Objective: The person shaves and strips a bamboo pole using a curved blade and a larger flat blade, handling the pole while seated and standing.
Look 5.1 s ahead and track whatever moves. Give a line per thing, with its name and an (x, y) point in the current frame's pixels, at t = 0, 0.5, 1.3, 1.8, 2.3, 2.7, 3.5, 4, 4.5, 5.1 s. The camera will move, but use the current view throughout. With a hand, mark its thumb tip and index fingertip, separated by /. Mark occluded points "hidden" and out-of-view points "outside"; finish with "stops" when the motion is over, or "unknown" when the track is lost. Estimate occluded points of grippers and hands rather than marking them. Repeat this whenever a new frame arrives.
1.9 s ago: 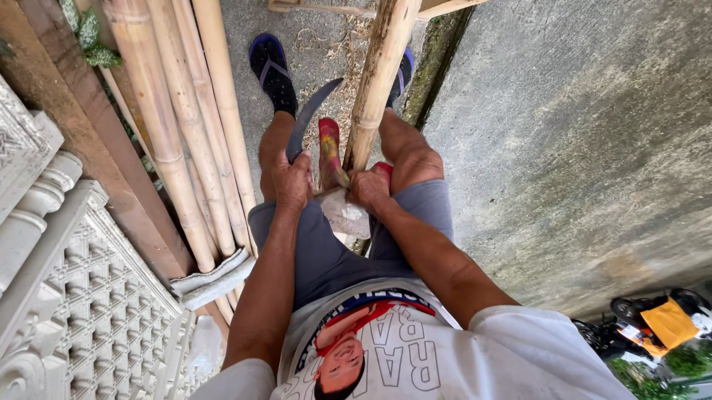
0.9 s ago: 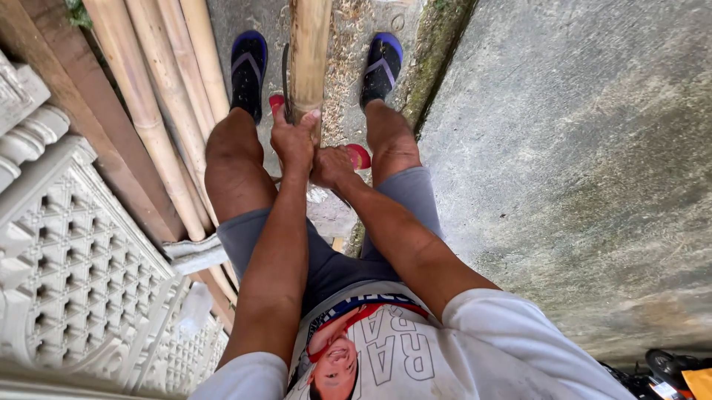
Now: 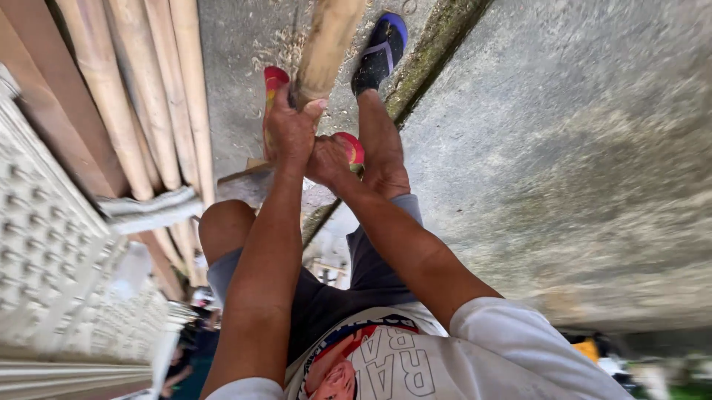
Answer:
curved blade with dark handle: (316, 49) (340, 30) (229, 188) (239, 176) (270, 150) (278, 170) (246, 145) (281, 147) (263, 147) (272, 151)
triangular wooden board: (261, 187) (292, 158) (268, 165) (262, 166) (271, 173) (251, 187) (265, 181) (268, 172) (270, 174) (270, 187)
red floral cloth pad: (291, 117) (302, 93) (261, 136) (252, 149) (257, 140) (236, 138) (246, 126) (248, 117) (253, 115) (256, 136)
long scraped bamboo pole: (317, 78) (370, 62) (244, 186) (255, 178) (280, 169) (288, 157) (256, 164) (274, 160) (262, 160) (276, 168)
left hand: (323, 101)/(296, 82) (356, 82)/(334, 62) (226, 185)/(227, 177) (248, 188)/(251, 182) (272, 163)/(277, 155) (280, 163)/(291, 164) (250, 169)/(254, 166) (277, 162)/(287, 162) (260, 163)/(268, 162) (272, 163)/(275, 159)
right hand: (294, 161)/(305, 154) (339, 160)/(345, 146) (284, 183)/(289, 156) (269, 192)/(275, 160) (280, 188)/(284, 168) (270, 194)/(271, 170) (269, 170)/(271, 154) (275, 166)/(275, 141) (274, 161)/(278, 135) (282, 176)/(286, 157)

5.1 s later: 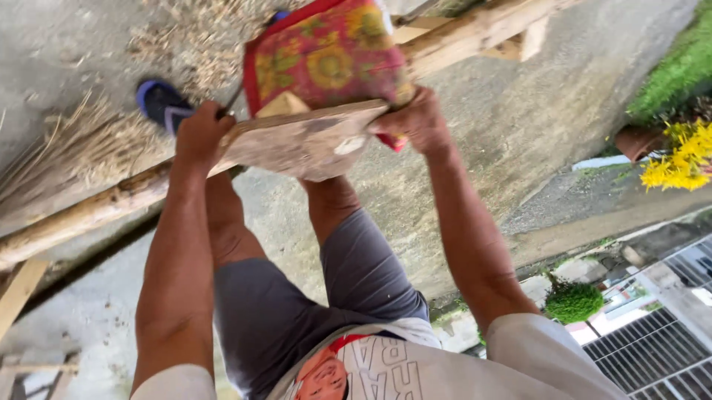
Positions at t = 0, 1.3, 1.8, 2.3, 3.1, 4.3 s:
curved blade with dark handle: (233, 100) (172, 108) (375, 80) (397, 65) (378, 84) (426, 104)
triangular wooden board: (306, 141) (327, 125) (303, 95) (319, 86) (350, 54) (351, 108)
red floral cloth pad: (328, 61) (361, 60) (362, 56) (357, 19) outside (401, 50)
long scraped bamboo pole: (289, 120) (323, 104) (337, 92) (300, 89) (234, 107) (329, 108)
stick broom: (58, 161) (58, 161) (58, 161) (58, 161) (5, 154) hidden
left hand: (231, 119)/(226, 116) (223, 138)/(217, 137) (356, 145)/(356, 113) (166, 137)/(172, 136) outside/(3, 130) (168, 153)/(136, 126)
right hand: (376, 120)/(380, 98) (384, 112)/(392, 84) (381, 112)/(385, 80) (391, 88)/(390, 41) (376, 68)/(383, 34) (416, 119)/(428, 75)

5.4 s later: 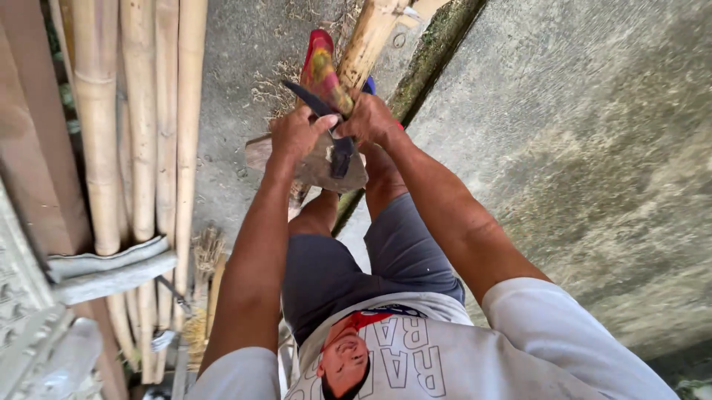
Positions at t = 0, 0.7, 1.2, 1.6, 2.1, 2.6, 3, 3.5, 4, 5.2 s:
curved blade with dark handle: (325, 117) (310, 134) (271, 171) (289, 144) (294, 149) (305, 125) (342, 40) outside outside outside
triangular wooden board: (311, 164) (312, 171) (323, 197) (338, 170) (334, 173) (349, 160) (336, 162) (338, 163) (332, 162) (337, 166)
red floral cloth pad: (326, 78) (322, 96) (318, 127) (338, 102) (337, 114) (343, 103) (342, 109) (336, 106) (331, 98) (337, 113)
long scraped bamboo pole: (354, 69) (349, 86) (344, 97) (364, 100) (357, 103) (365, 100) (368, 85) (370, 80) (372, 72) (379, 72)
left hand: (335, 117)/(324, 109) (305, 128)/(304, 120) (277, 142)/(272, 139) (299, 168)/(288, 144) (299, 169)/(295, 154) (309, 152)/(305, 137) (350, 69)/(335, 58) (414, 18)/outside (419, 2)/outside (421, 24)/(408, 7)
right hand: (338, 134)/(338, 101) (333, 150)/(332, 120) (342, 167)/(341, 136) (353, 150)/(354, 129) (351, 146)/(352, 120) (374, 134)/(361, 116) (359, 165)/(354, 125) (354, 164)/(348, 125) (352, 165)/(342, 133) (357, 167)/(347, 139)

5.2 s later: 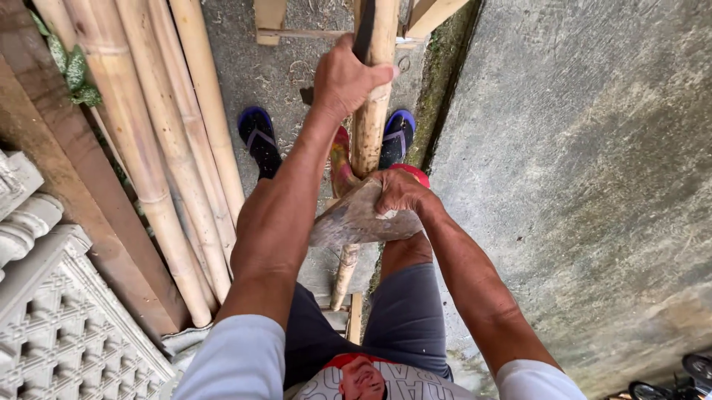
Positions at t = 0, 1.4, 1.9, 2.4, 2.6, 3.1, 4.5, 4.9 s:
curved blade with dark handle: (362, 36) hidden hidden (351, 126) (350, 127) (344, 118) (303, 127) (175, 147)
triangular wooden board: (358, 217) (363, 233) (355, 236) (360, 213) (365, 200) (353, 193) (366, 164) (279, 136)
red floral cloth pad: (345, 167) (359, 195) (351, 199) (357, 159) (350, 139) (345, 145) (362, 106) (300, 61)
long scraped bamboo pole: (369, 122) (372, 168) (364, 170) (369, 136) (375, 123) (375, 130) (392, 84) (359, 71)
right hand: (378, 213)/(362, 187) (387, 216)/(373, 189) (373, 222)/(359, 198) (379, 208)/(369, 186) (382, 200)/(372, 179) (381, 196)/(371, 172) (373, 154)/(371, 130) (287, 120)/(286, 82)

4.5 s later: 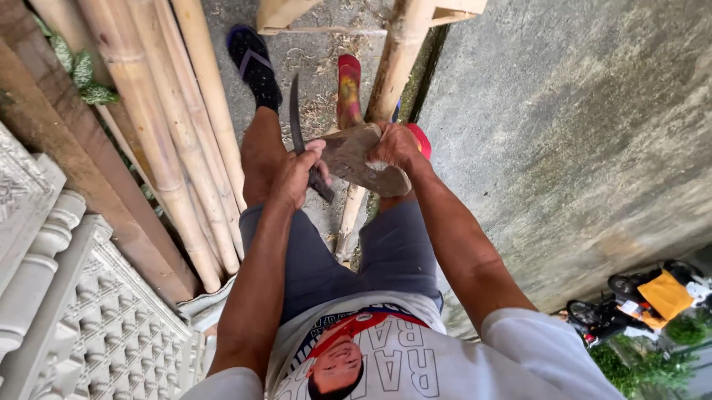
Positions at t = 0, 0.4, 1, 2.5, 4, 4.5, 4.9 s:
curved blade with dark handle: (298, 139) (177, 176) (66, 208) (168, 146) hidden hidden hidden
triangular wooden board: (358, 159) (258, 136) (65, 181) (137, 146) stops
red floral cloth pad: (352, 98) (289, 55) (132, 112) (151, 125) stops
long scraped bamboo pole: (386, 94) (355, 90) (355, 90) (381, 82) (372, 42) stops
left hand: (314, 153)/(322, 145) (205, 200)/(198, 175) (108, 225)/(101, 203) (202, 174)/(195, 160) unknown
right hand: (368, 161)/(365, 136) (285, 139)/(281, 98) (87, 171)/(58, 139) (349, 110)/(397, 93) (355, 119)/(357, 81) stops

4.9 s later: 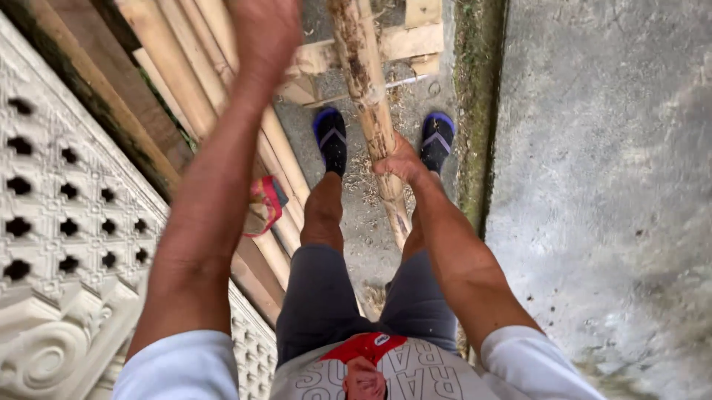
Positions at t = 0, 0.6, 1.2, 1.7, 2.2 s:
curved blade with dark handle: hidden (358, 33) (324, 47) (349, 35) (376, 22)
long scraped bamboo pole: (373, 109) (387, 118) (389, 126) (392, 126) (378, 82)
left hand: (309, 7)/(303, 16) (337, 62)/(334, 71) (336, 59)/(330, 70) (327, 38)/(322, 50) (353, 42)/(344, 48)
right hand: (376, 171)/(376, 138) (384, 170)/(382, 136) (383, 169)/(385, 135) (380, 171)/(391, 135) (372, 156)/(409, 132)

